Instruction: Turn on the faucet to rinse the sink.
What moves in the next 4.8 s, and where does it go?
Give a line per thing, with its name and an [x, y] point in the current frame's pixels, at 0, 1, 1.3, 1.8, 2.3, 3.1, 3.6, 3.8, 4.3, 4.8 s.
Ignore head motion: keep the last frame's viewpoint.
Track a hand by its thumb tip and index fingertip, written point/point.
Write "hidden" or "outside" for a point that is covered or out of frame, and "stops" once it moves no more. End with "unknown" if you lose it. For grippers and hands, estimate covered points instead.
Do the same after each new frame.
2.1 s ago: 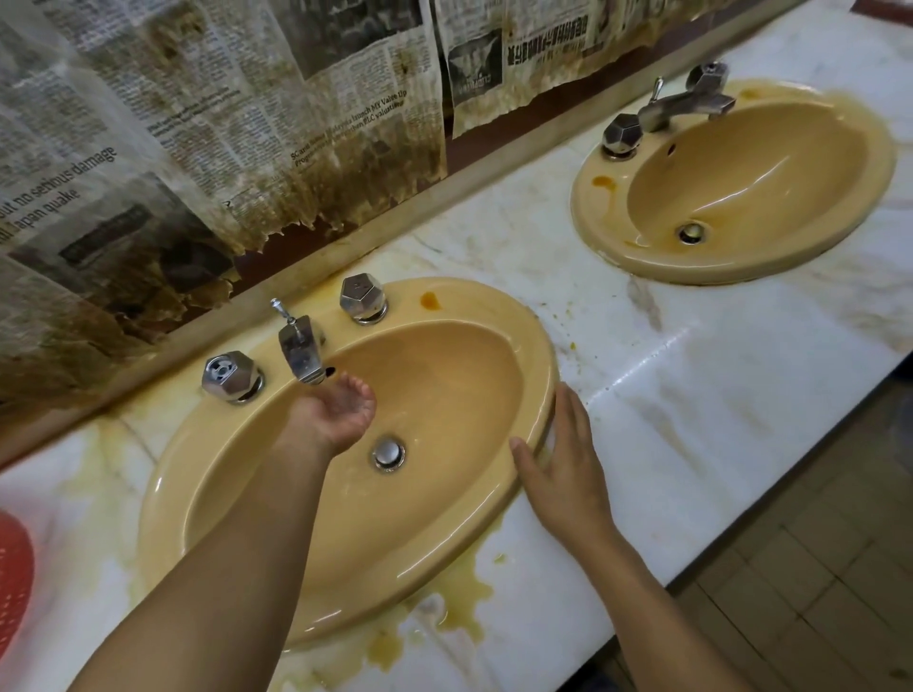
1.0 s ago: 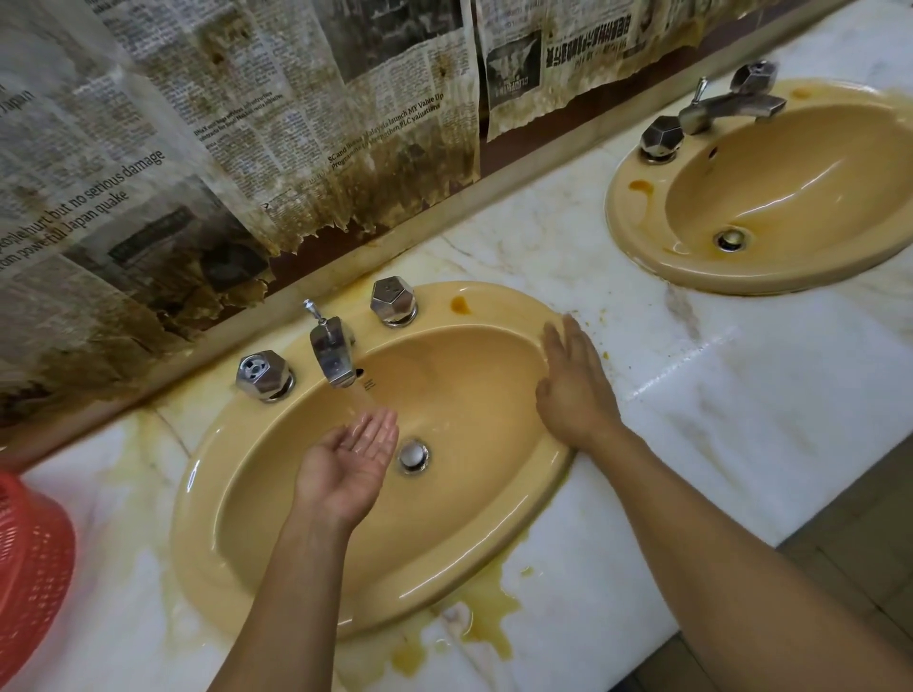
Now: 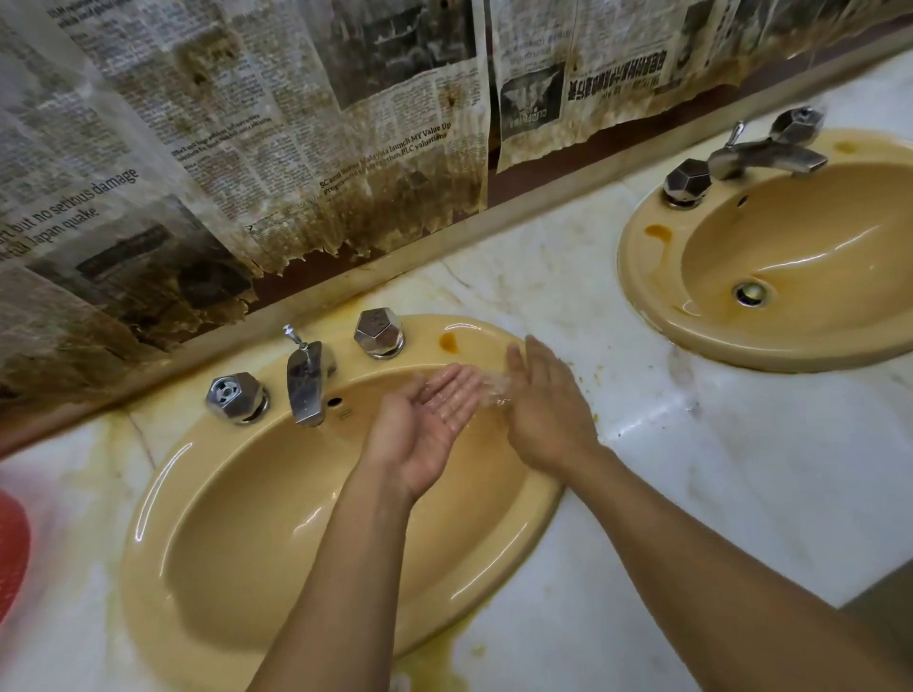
left hand: [428, 379]/[465, 376] [336, 442]/[348, 418] [402, 378]/[426, 365] [335, 463]/[352, 446] [375, 406]/[389, 383] [338, 463]/[355, 446] [374, 370]/[399, 353] [340, 322]/[362, 317] [232, 474]/[255, 459] [323, 353]/[315, 321]
right hand: [510, 397]/[518, 338] [506, 394]/[510, 339] [500, 393]/[510, 338] [429, 333]/[441, 303] [479, 375]/[489, 332] [454, 401]/[439, 360] [455, 391]/[447, 371] [457, 393]/[447, 373] [354, 412]/[333, 441] [376, 321]/[358, 336]

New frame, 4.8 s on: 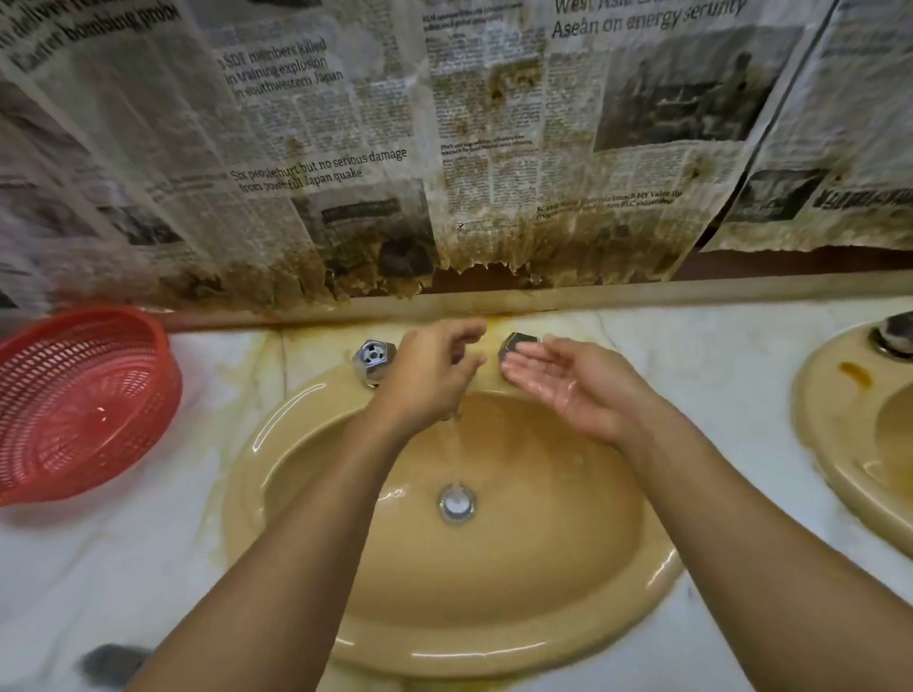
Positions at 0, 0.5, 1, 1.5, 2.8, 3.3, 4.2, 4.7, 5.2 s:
left hand: [479, 358]/[481, 326] [510, 380]/[513, 355] [504, 363]/[501, 338] [513, 372]/[529, 328] [324, 476]/[339, 463] [309, 506]/[315, 471] [302, 510]/[293, 444] [294, 510]/[290, 445] [311, 641]/[282, 577]
right hand: [537, 348]/[514, 355] [518, 364]/[541, 334] [499, 439]/[486, 436] [536, 351]/[517, 345] [499, 399]/[476, 400] [526, 311]/[526, 325] [512, 382]/[503, 352] [492, 357]/[517, 346] [478, 635]/[512, 534]

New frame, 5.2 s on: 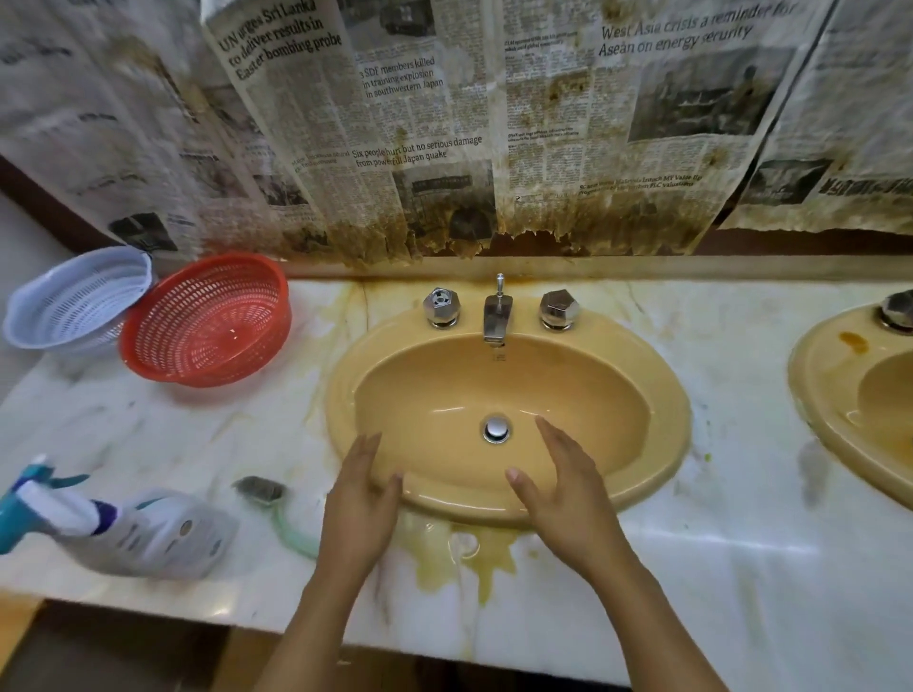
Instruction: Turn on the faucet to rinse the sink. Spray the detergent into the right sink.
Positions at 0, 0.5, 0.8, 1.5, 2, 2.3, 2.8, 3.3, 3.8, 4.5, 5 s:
white spray bottle with purple nozzle: [126, 537] [126, 537] [126, 537] [126, 537] [151, 521] [166, 524] [304, 562] [649, 637] [798, 539] [903, 549] outside
green-handled scrub brush: [278, 514] [278, 514] [278, 514] [278, 514] [287, 507] [309, 508] [452, 553] [799, 672] [901, 560] outside outside
left hand: [397, 474]/[377, 435] [309, 570]/[267, 518] [221, 595]/[183, 543] [153, 584]/[98, 544] [178, 541]/[130, 520] [190, 544]/[155, 510] [320, 611]/[296, 546] outside/[648, 622] [824, 588]/[783, 519] outside/[881, 534] outside
right hand: [513, 468]/[542, 414] [442, 516]/[462, 446] [335, 533]/[364, 461] [264, 554]/[284, 505] [324, 561]/[314, 549] [341, 557]/[334, 541] [484, 625]/[490, 594] outside outside outside outside

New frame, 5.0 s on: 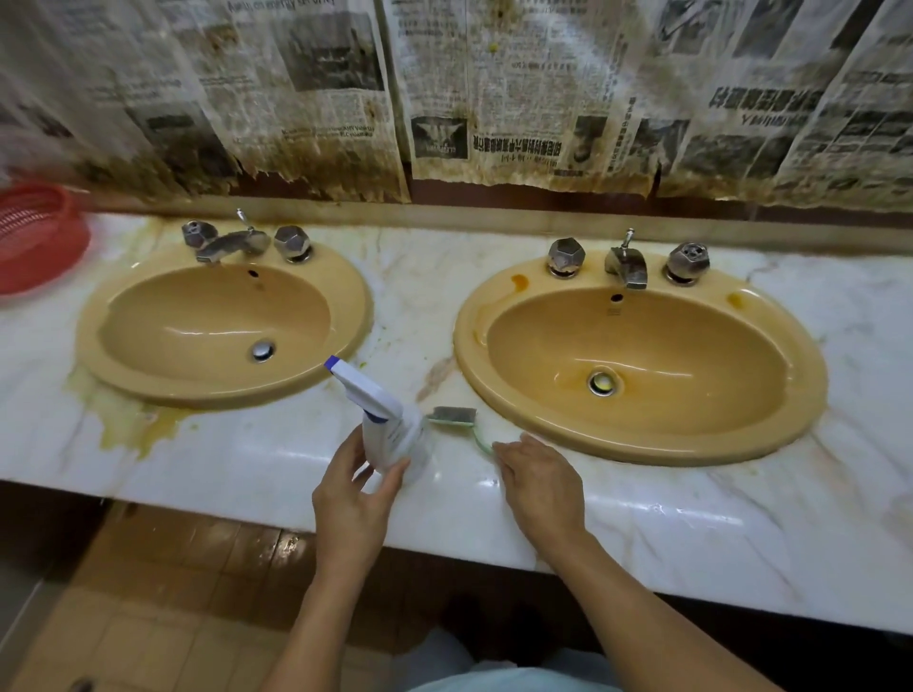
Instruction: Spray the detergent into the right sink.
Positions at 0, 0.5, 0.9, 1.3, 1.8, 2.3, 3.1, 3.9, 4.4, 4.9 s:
white spray bottle with purple nozzle: [385, 428] [386, 428] [381, 426] [483, 390] [711, 441] [702, 454] [678, 459] [667, 458] [655, 454] [643, 464]
green-handled scrub brush: [474, 431] [466, 431] [452, 428] [511, 433] stops
left hand: [405, 459]/[377, 424] [403, 460]/[375, 420] [393, 459]/[369, 416] [497, 426]/[476, 377] [700, 453]/[705, 415] [708, 471]/[698, 431] [685, 474]/[681, 432] [674, 471]/[671, 428] [657, 465]/[651, 428] [654, 478]/[639, 437]
right hand: [507, 478]/[497, 457] [499, 468]/[492, 456] [488, 460]/[476, 458] [568, 420]/[568, 391] [723, 364]/[718, 336] [706, 360]/[697, 375] [677, 364]/[675, 385] [674, 360]/[673, 384] [640, 352]/[644, 381] [617, 370]/[614, 393]

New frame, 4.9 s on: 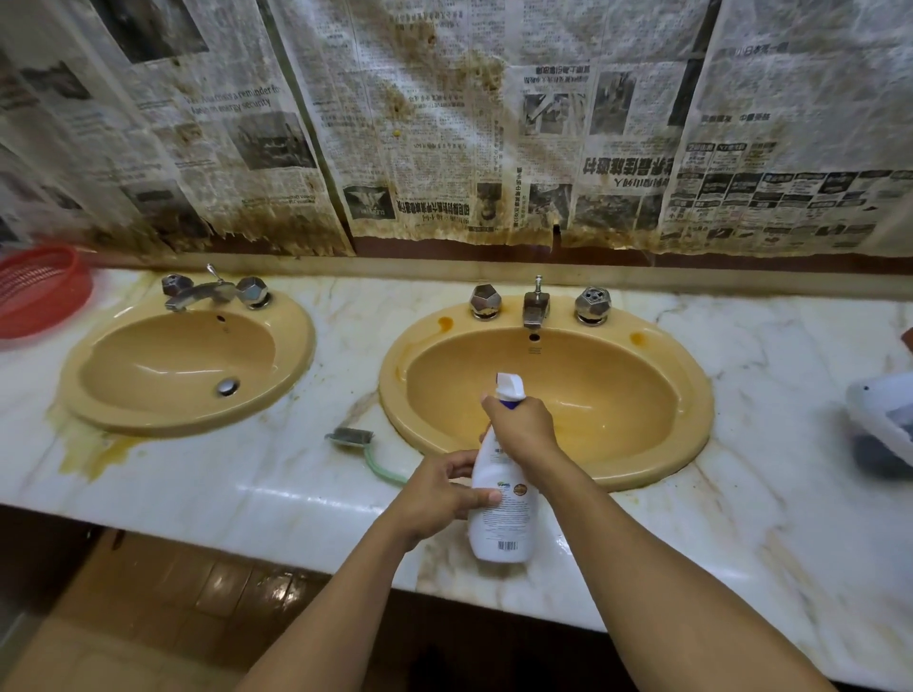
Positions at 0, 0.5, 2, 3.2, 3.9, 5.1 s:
white spray bottle with purple nozzle: [504, 485] [464, 504] [626, 503] [665, 528] [617, 502] [723, 519]
left hand: [504, 497]/[502, 459] [460, 518]/[461, 482] [470, 516]/[427, 460] [481, 531]/[411, 452] [486, 535]/[413, 450] [488, 510]/[403, 435]
right hand: [488, 398]/[489, 420] [442, 417]/[445, 438] [547, 435]/[544, 430] [585, 447]/[597, 461] [543, 431]/[553, 445] [621, 444]/[652, 460]

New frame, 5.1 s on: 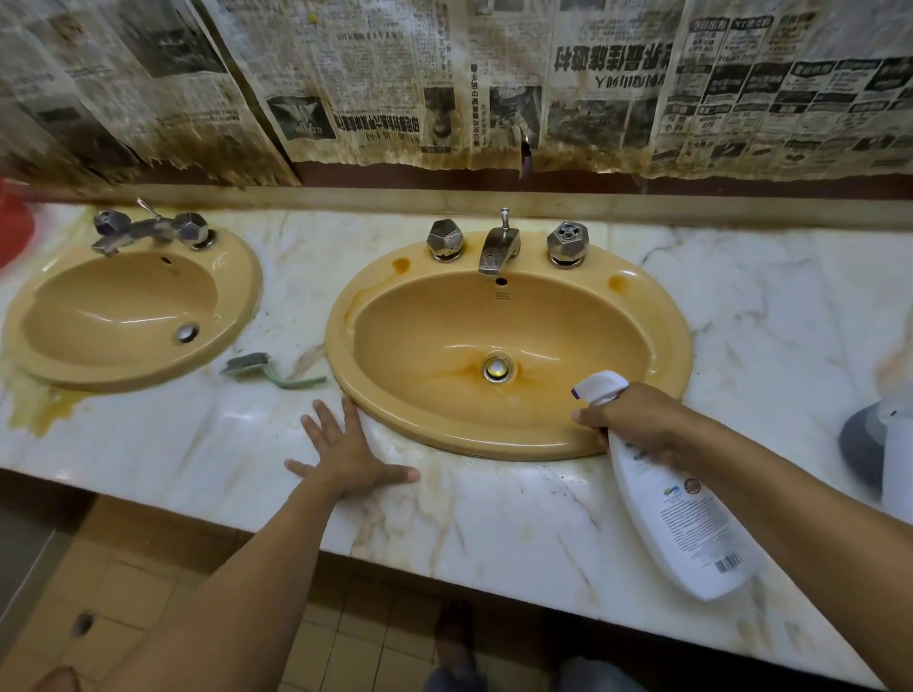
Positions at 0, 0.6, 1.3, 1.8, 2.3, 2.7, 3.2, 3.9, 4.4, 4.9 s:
white spray bottle with purple nozzle: [671, 502] [677, 507] [668, 512] [676, 521] [656, 481] [609, 430] [560, 397] [537, 372] [491, 386] [446, 407]
left hand: [426, 478]/[342, 396] [427, 476]/[341, 394] [427, 476]/[341, 394] [423, 456]/[339, 392] [427, 441]/[335, 386] [425, 440]/[335, 385] [426, 437]/[334, 383] [425, 438]/[331, 382] [422, 443]/[331, 385] [398, 434]/[335, 385]
right hand: [571, 414]/[603, 433] [595, 413]/[616, 426] [593, 408]/[616, 432] [594, 417]/[611, 435] [611, 376]/[626, 405] [566, 335]/[578, 359] [545, 297]/[548, 323] [518, 271]/[526, 306] [484, 283]/[489, 311] [410, 305]/[428, 330]

